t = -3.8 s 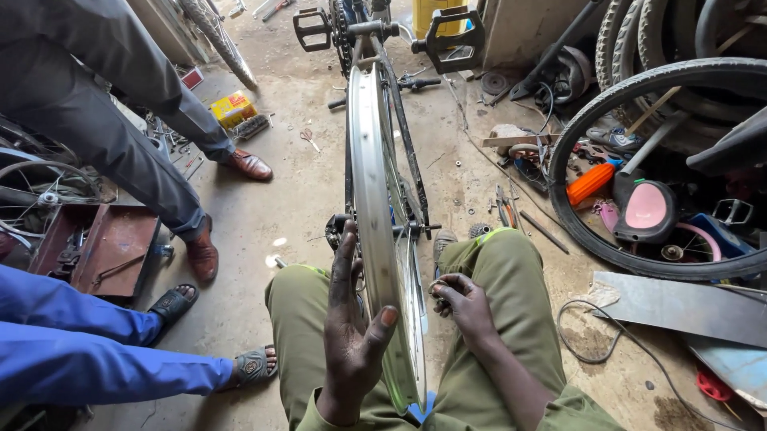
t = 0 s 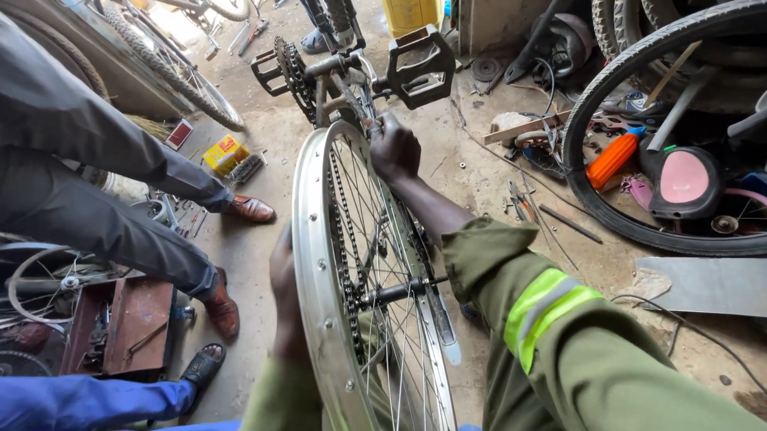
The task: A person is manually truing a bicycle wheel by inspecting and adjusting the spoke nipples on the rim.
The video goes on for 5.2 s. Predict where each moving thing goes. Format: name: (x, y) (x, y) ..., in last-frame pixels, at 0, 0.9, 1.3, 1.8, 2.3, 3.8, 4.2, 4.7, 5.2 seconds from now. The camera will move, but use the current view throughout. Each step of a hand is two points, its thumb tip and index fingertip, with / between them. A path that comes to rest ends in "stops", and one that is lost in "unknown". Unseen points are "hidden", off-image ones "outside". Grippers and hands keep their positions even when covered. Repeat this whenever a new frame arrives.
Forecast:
silver spoked bicycle wheel without tire: hidden (356, 319) (349, 357) (349, 348) (357, 336) (351, 350) (351, 343) (359, 334) (358, 339)
round metal spoke wrench: hidden (376, 252) (369, 257) (359, 263) (348, 269) hidden (429, 269) (434, 275) (371, 280)
right hand: (367, 122)/(368, 130) (370, 239)/(359, 223) (362, 291)/(355, 275) (344, 293)/(346, 278) (358, 279)/(351, 268) (349, 292)/(341, 279) (454, 264)/(442, 258) (426, 306)/(437, 296) (391, 281)/(383, 268)

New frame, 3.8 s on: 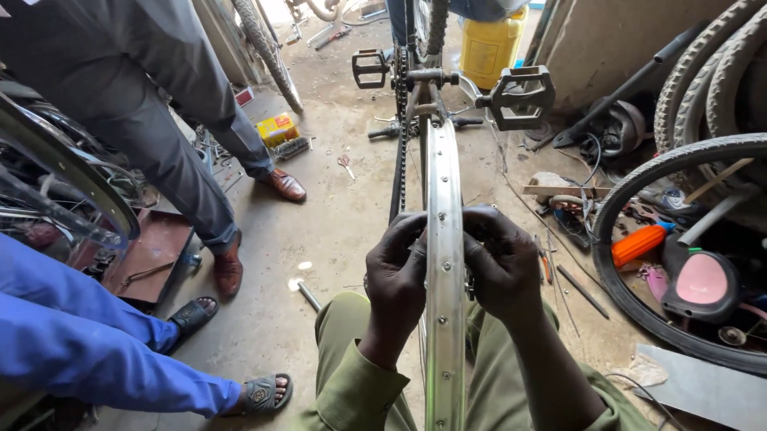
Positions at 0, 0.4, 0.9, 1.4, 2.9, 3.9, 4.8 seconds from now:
round metal spoke wrench: hidden (516, 243) (528, 244) (465, 238) hidden hidden hidden
left hand: (434, 229)/(440, 216) (442, 241)/(452, 228) (438, 243)/(443, 225) (431, 232)/(433, 219) (454, 264)/(440, 237) (452, 261)/(439, 244) (430, 236)/(436, 236)
right hand: (456, 235)/(450, 225) (541, 244)/(531, 237) (511, 269)/(528, 259) (484, 242)/(478, 231) (452, 255)/(445, 256) (464, 248)/(458, 227) (447, 280)/(454, 249)

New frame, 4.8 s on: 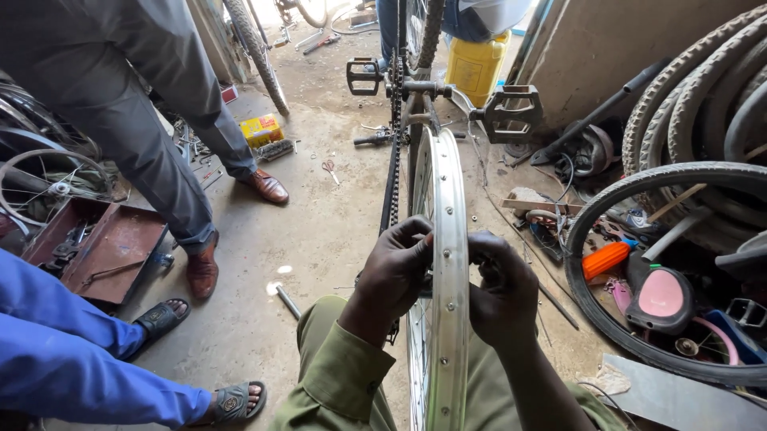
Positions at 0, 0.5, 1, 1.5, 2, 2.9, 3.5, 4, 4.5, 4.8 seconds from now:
silver spoked bicycle wheel without tire: (446, 285) (445, 294) (447, 291) (441, 304) (446, 301) (442, 297) (440, 296) (435, 291) (443, 290) (445, 300)
left hand: (429, 240)/(435, 241) (427, 261)/(449, 281) (421, 265)/(446, 276) (418, 262)/(437, 281) (446, 313)/(445, 292) (430, 223)/(435, 213) (433, 207)/(434, 190) (424, 185)/(433, 176) (426, 215)/(449, 227) (426, 228)/(455, 235)
right hand: (444, 284)/(453, 254) (428, 288)/(447, 265) (430, 259)/(449, 272) (423, 280)/(438, 280) (461, 225)/(452, 212) (457, 232)/(455, 227) (448, 205)/(445, 193) (444, 213)/(451, 202) (442, 222)/(449, 217) (438, 241)/(453, 243)

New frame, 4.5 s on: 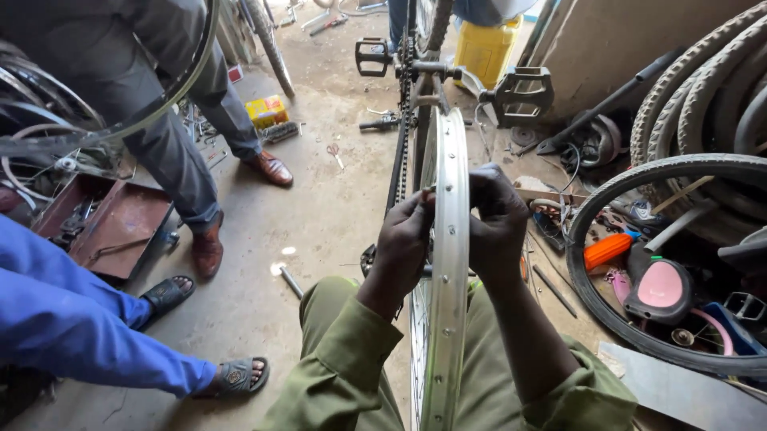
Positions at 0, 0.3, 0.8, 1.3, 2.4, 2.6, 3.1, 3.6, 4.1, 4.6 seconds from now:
left hand: (431, 197)/(454, 209) (431, 209)/(459, 217) (439, 222)/(457, 227) (446, 229)/(458, 253) (443, 192)/(441, 173) (442, 198)/(440, 184) (444, 207)/(449, 190) (450, 204)/(453, 189) (446, 204)/(450, 192) (434, 214)/(452, 250)
right hand: (446, 204)/(454, 198) (442, 222)/(457, 224) (431, 248)/(444, 240) (425, 272)/(445, 267) (473, 235)/(466, 233) (458, 211)/(452, 206) (461, 209)/(459, 196) (464, 208)/(471, 213) (465, 230)/(465, 224) (443, 240)/(454, 222)

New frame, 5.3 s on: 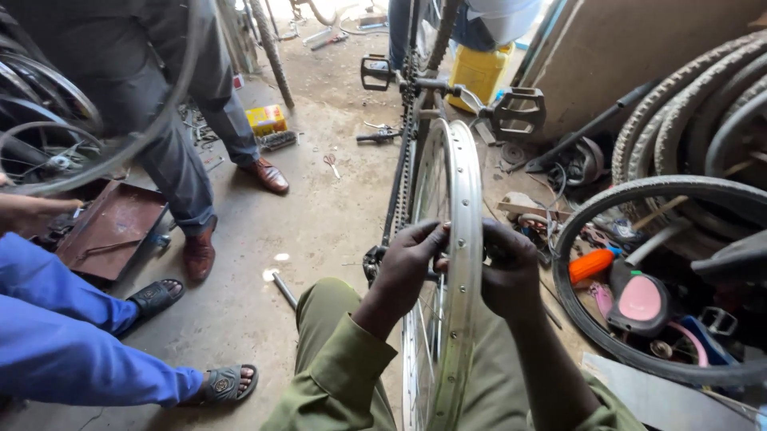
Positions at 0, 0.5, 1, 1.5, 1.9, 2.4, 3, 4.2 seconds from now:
silver spoked bicycle wheel without tire: (452, 275) (453, 282) (449, 275) (447, 275) (446, 276) (447, 277) (433, 272) (438, 282)
round metal spoke wrench: hidden hidden hidden hidden hidden (492, 261) (486, 305) (465, 320)
left hand: (446, 221)/(454, 248) (454, 230)/(470, 248) (455, 223)/(452, 263) (447, 209)/(446, 185) (456, 211)/(462, 205) (464, 230)/(472, 241) (391, 369)/(407, 371) (454, 367)/(422, 300)
right hand: (442, 261)/(451, 245) (450, 263)/(456, 262) (445, 280)/(448, 246) (456, 276)/(457, 257) (460, 290)/(456, 277) (495, 264)/(487, 257) (490, 301)/(479, 299) (464, 318)/(458, 316)

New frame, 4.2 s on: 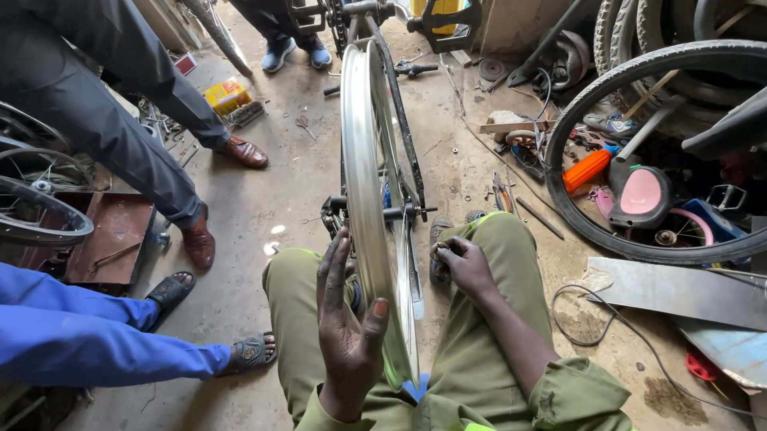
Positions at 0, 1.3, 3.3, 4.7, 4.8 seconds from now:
silver spoked bicycle wheel without tire: (378, 218) (372, 188) (379, 215) (382, 194) (383, 193)
round metal spoke wrench: (440, 251) (414, 175) (404, 167) (445, 152) (443, 142)
left hand: (382, 300)/(346, 239) (396, 320)/(359, 257) (391, 378)/(400, 366) (359, 105)/(359, 92) (362, 111)/(362, 98)
right hand: (439, 250)/(432, 250) (415, 176)/(414, 175) (402, 170)/(407, 174) (447, 147)/(444, 155) (449, 141)/(442, 146)

